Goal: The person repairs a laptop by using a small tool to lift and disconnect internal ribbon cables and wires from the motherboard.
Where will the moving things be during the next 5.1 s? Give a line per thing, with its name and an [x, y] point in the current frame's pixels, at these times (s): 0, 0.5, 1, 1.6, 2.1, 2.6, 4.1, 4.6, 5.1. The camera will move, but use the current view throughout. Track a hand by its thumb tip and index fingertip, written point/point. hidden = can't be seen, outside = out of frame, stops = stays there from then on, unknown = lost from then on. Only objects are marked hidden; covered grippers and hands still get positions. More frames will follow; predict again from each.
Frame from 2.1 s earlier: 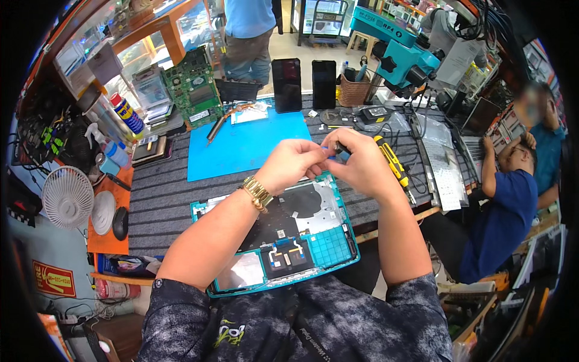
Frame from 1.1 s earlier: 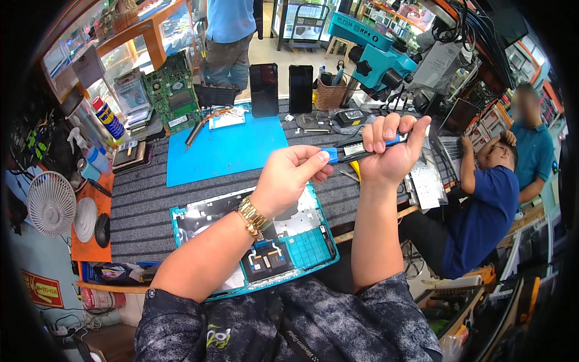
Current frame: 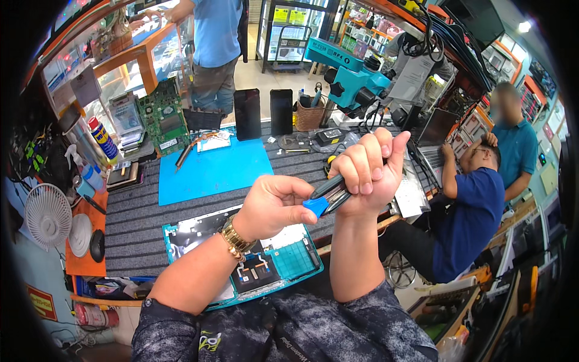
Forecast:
teal laptop chassis: [244, 252] [244, 252] [244, 252] [244, 252] [244, 252] [244, 252] [228, 253] [238, 246] [232, 240]
blue and black utility knife: [348, 183] [345, 186] [369, 170] [358, 173] [350, 176] [344, 172] [306, 188] stops
blue knife end cap: [316, 206] [312, 211] [308, 192] [318, 188] [316, 190] [322, 181] hidden hidden hidden
left hand: [308, 219]/[314, 199] [304, 223]/[318, 204] [310, 204]/[307, 195] [307, 197]/[305, 195] [301, 197]/[301, 196] [276, 198]/[274, 188] [173, 249]/[166, 231] [188, 234]/[180, 218] [193, 214]/[194, 198]
right hand: [404, 133]/[390, 152] [397, 135]/[383, 153] [428, 142]/[404, 151] [419, 139]/[390, 149] [409, 136]/[380, 148] [396, 131]/[369, 147] [315, 223]/[316, 202] [318, 232]/[324, 213] [331, 188]/[332, 167]

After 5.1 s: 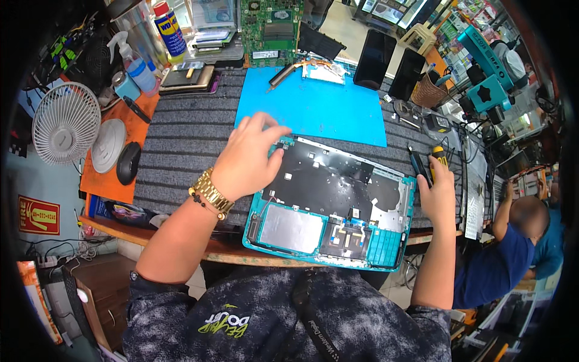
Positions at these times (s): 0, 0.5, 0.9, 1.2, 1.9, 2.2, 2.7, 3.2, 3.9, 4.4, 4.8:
teal laptop chassis: [333, 205] [329, 203] [330, 202] [326, 201] [320, 197] [317, 197] [313, 194] [317, 195] [321, 207] stops
blue and black utility knife: [418, 167] [416, 157] [414, 139] [323, 157] [313, 130] [297, 146] [289, 141] [289, 156] [282, 173] stops
left hand: [278, 151]/[286, 131] [277, 161]/[283, 145] [279, 161]/[288, 142] [273, 158]/[281, 136] [277, 191]/[283, 170] [279, 190]/[285, 167] [277, 178]/[282, 150] [275, 182]/[282, 155] [280, 182]/[273, 153] stops
right hand: [423, 176]/[433, 156] [422, 170]/[426, 152] [414, 155]/[416, 133] [326, 171]/[321, 141] [323, 152]/[332, 133] [309, 160]/[306, 143] [306, 156]/[302, 137] [301, 167]/[297, 151] [295, 186]/[291, 172] stops

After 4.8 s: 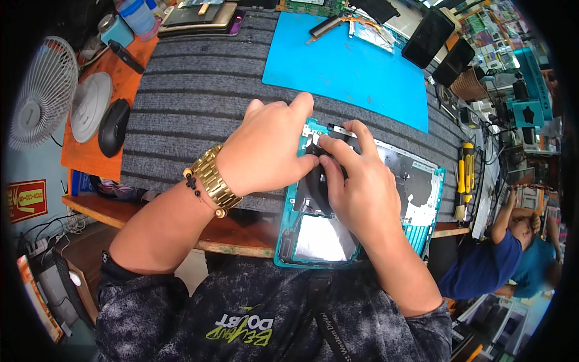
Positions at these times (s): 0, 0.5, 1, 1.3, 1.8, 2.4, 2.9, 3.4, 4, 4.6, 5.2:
blue and black utility knife: [329, 157] [335, 152] [335, 145] [337, 149] [340, 147] [348, 141] [355, 126] [405, 109] [397, 111] [368, 129] [362, 116]
blue knife end cap: hidden hidden hidden hidden hidden hidden hidden hidden hidden [384, 144] [370, 127]
left hand: [309, 158]/[304, 120] [309, 156]/[305, 117] [309, 156]/[306, 117] [312, 156]/[308, 117] [314, 158]/[310, 118] [316, 160]/[310, 121] [316, 162]/[310, 123] [318, 158]/[319, 117] [313, 153]/[320, 121] [283, 142]/[298, 111] [274, 133]/[289, 105]
right hand: [327, 161]/[325, 144] [331, 154]/[329, 140] [332, 148]/[324, 134] [335, 152]/[326, 137] [336, 153]/[326, 135] [341, 146]/[331, 132] [352, 131]/[330, 118] [402, 103]/[386, 91] [377, 116]/[385, 103] [335, 105]/[338, 103] [325, 100]/[325, 93]

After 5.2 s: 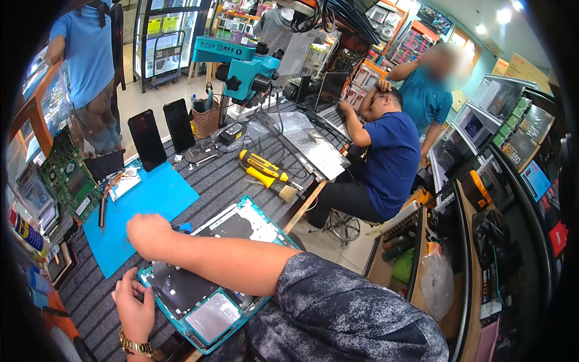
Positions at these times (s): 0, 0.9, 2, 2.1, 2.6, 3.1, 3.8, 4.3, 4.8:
blue and black utility knife: [174, 229] [166, 212] [175, 272] [175, 275] stops
blue knife end cap: [185, 228] [189, 211] hidden hidden hidden hidden hidden hidden hidden
left hand: [146, 293]/[134, 271] [150, 293]/[134, 270] [170, 292]/[144, 262] [171, 291]/[144, 262] [170, 290]/[143, 261] [174, 294]/[147, 263] [173, 305]/[146, 264] stops
right hand: [147, 246]/[144, 242] [149, 222]/[149, 218] [178, 280]/[165, 272] [177, 282]/[165, 275] [180, 284]/[169, 278] [183, 284]/[172, 278] [182, 284]/[172, 280] [178, 286]/[170, 280] [178, 281]/[165, 279]

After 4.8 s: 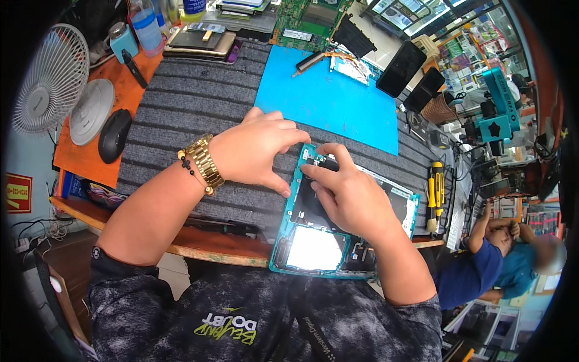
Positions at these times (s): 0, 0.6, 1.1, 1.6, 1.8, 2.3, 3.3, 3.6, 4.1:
blue and black utility knife: [321, 186] [355, 163] [380, 135] [327, 205] [331, 197] [333, 193] [348, 167] [344, 162] [335, 147]
left hand: [282, 197]/[305, 145] [291, 197]/[305, 144] [288, 202]/[306, 142] [283, 216]/[310, 142] [283, 216]/[310, 142] [286, 209]/[308, 141] [286, 194]/[311, 150] [283, 187]/[311, 143] [282, 179]/[311, 136]
right hand: [317, 189]/[307, 173] [348, 162]/[337, 144] [373, 127]/[365, 119] [321, 213]/[315, 194] [325, 205]/[320, 188] [323, 201]/[314, 182] [338, 173]/[337, 156] [337, 170]/[336, 148] [325, 158]/[328, 140]

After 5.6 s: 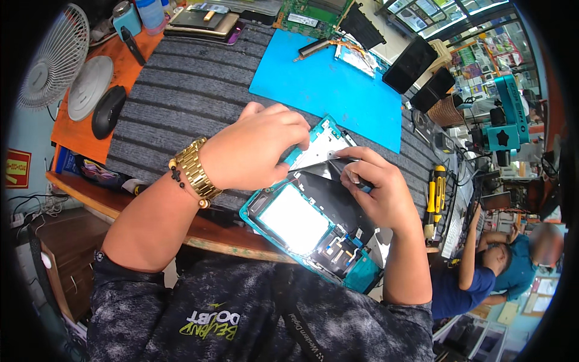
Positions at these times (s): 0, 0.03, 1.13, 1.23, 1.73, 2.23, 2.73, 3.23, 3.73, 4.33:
blue and black utility knife: [358, 183] [359, 183] [333, 173] [332, 174] [331, 172] [327, 171] [328, 166] [338, 158] [357, 147] [343, 157]
left hand: [283, 163]/[300, 148] [283, 163]/[299, 150] [291, 219]/[307, 167] [291, 220]/[307, 167] [288, 216]/[294, 149] [289, 213]/[286, 166] [288, 210]/[284, 166] [290, 211]/[285, 170] [290, 212]/[294, 164] [290, 213]/[304, 166]
right hand: [347, 185]/[347, 178] [348, 184]/[348, 179] [325, 178]/[319, 158] [324, 178]/[317, 158] [324, 178]/[318, 157] [319, 173]/[315, 161] [317, 169]/[314, 158] [325, 163]/[318, 154] [331, 156]/[320, 147] [328, 161]/[319, 151]

